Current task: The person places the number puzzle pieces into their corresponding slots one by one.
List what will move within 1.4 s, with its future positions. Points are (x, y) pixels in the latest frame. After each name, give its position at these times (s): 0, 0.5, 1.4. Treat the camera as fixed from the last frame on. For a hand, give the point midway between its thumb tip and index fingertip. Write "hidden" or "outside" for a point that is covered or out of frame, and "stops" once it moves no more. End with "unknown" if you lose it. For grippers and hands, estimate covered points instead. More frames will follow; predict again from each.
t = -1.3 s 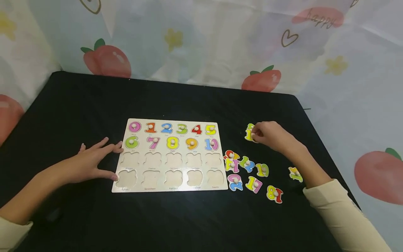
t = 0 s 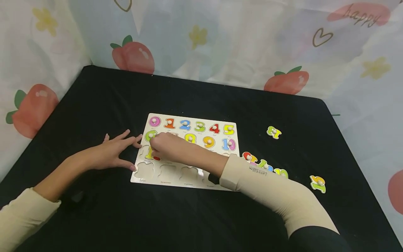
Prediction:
right hand: (162, 153) (155, 152) (176, 142)

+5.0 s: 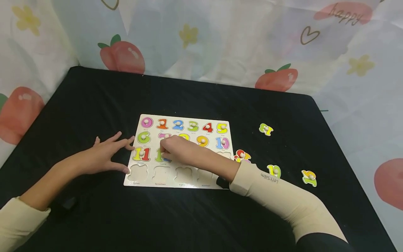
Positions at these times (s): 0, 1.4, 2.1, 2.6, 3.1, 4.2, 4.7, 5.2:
yellow and green number 13 piece: (266, 130) (266, 130) (266, 130) (266, 130) (266, 130) (265, 130) (253, 139) (233, 148)
right hand: (170, 155) (242, 144) (260, 152) (296, 160) (298, 158) (273, 130) (261, 139) (240, 148)

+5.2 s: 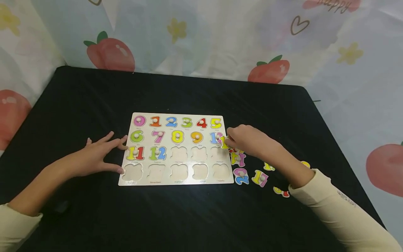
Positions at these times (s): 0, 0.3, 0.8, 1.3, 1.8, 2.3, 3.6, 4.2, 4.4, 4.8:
yellow and green number 13 piece: (227, 143) (212, 150) (178, 153) stops
pink and yellow number 14 piece: (239, 159) (239, 159) (239, 159) (239, 159) (239, 159) (237, 159) (207, 154) (199, 155) stops
right hand: (235, 142) (220, 149) (189, 153) (187, 153) (213, 142) (243, 158) (215, 155) (207, 156) stops

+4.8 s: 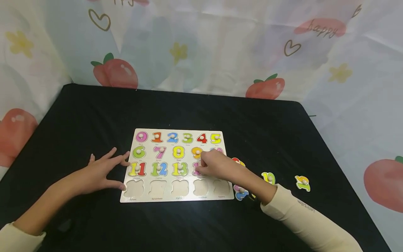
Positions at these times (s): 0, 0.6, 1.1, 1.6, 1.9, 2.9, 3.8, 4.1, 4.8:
orange and red number 15 piece: (238, 162) (237, 164) (235, 165) (237, 163) (228, 166) (218, 167) stops
green and orange number 16 piece: (303, 183) (303, 183) (303, 183) (303, 183) (303, 183) (303, 183) (302, 181) (302, 181) (292, 174)
right hand: (207, 170) (218, 157) (242, 163) (244, 163) (237, 166) (230, 166) (301, 171) (306, 177) (295, 172)

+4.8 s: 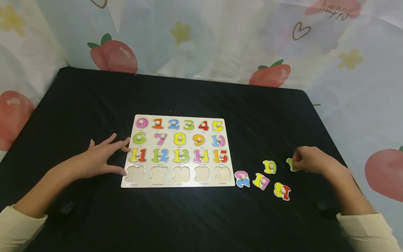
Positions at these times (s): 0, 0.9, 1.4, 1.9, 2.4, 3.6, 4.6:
green and orange number 16 piece: (294, 164) (220, 159) (172, 168) (134, 174) stops
yellow and pink number 17 piece: (261, 181) (261, 181) (261, 181) (261, 181) (261, 181) (260, 182) (232, 170)
right hand: (297, 162) (226, 159) (181, 168) (144, 175) (140, 175) (256, 173) (240, 172)

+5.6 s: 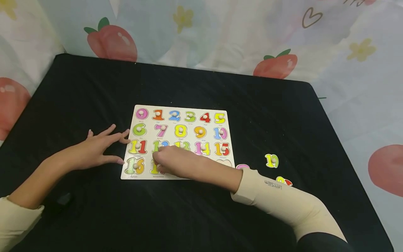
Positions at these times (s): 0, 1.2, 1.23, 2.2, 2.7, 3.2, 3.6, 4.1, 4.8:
yellow and green number 19 piece: (272, 161) (272, 161) (272, 161) (272, 161) (272, 161) (273, 161) (269, 160) (263, 162) (262, 163)
right hand: (164, 168) (265, 157) (268, 158) (288, 172) (287, 167) (280, 162) (276, 161) (271, 162) (274, 168)

